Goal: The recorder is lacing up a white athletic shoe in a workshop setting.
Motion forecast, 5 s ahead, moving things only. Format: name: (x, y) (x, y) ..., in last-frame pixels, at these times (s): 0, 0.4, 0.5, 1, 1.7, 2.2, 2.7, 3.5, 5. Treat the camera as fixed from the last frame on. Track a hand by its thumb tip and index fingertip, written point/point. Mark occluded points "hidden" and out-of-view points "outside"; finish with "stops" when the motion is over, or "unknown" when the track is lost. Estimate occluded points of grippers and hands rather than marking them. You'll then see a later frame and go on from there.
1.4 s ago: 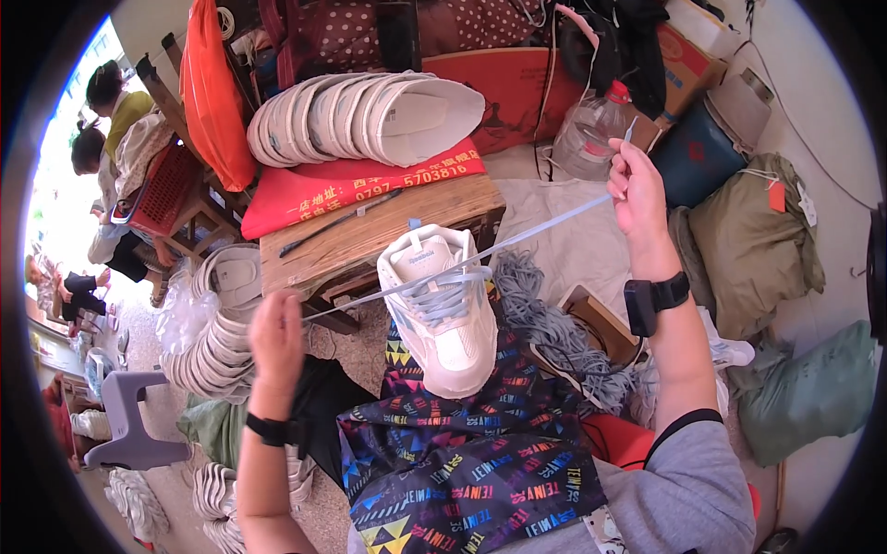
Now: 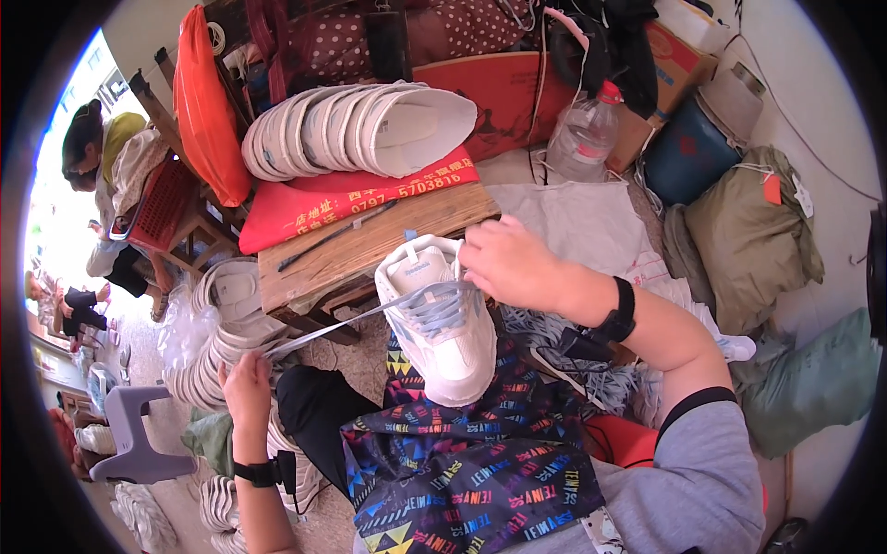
light blue shoelace: (432, 299) (433, 300) (433, 302) (432, 301) (432, 317) (428, 302) (427, 292) (434, 296) (431, 299)
left hand: (262, 363)/(260, 355) (213, 333)/(218, 322) (211, 330)/(212, 318) (373, 303)/(380, 305) (391, 305)/(375, 282) (392, 266)/(395, 251) (334, 233)/(353, 241) (346, 296)/(358, 293) (385, 294)/(387, 278)
right hand: (469, 274)/(471, 262) (464, 280)/(466, 266) (456, 280)/(464, 269) (397, 243)/(400, 246) (406, 295)/(402, 290) (386, 248)/(384, 257) (442, 162)/(437, 170) (479, 259)/(474, 258) (410, 268)/(402, 262)

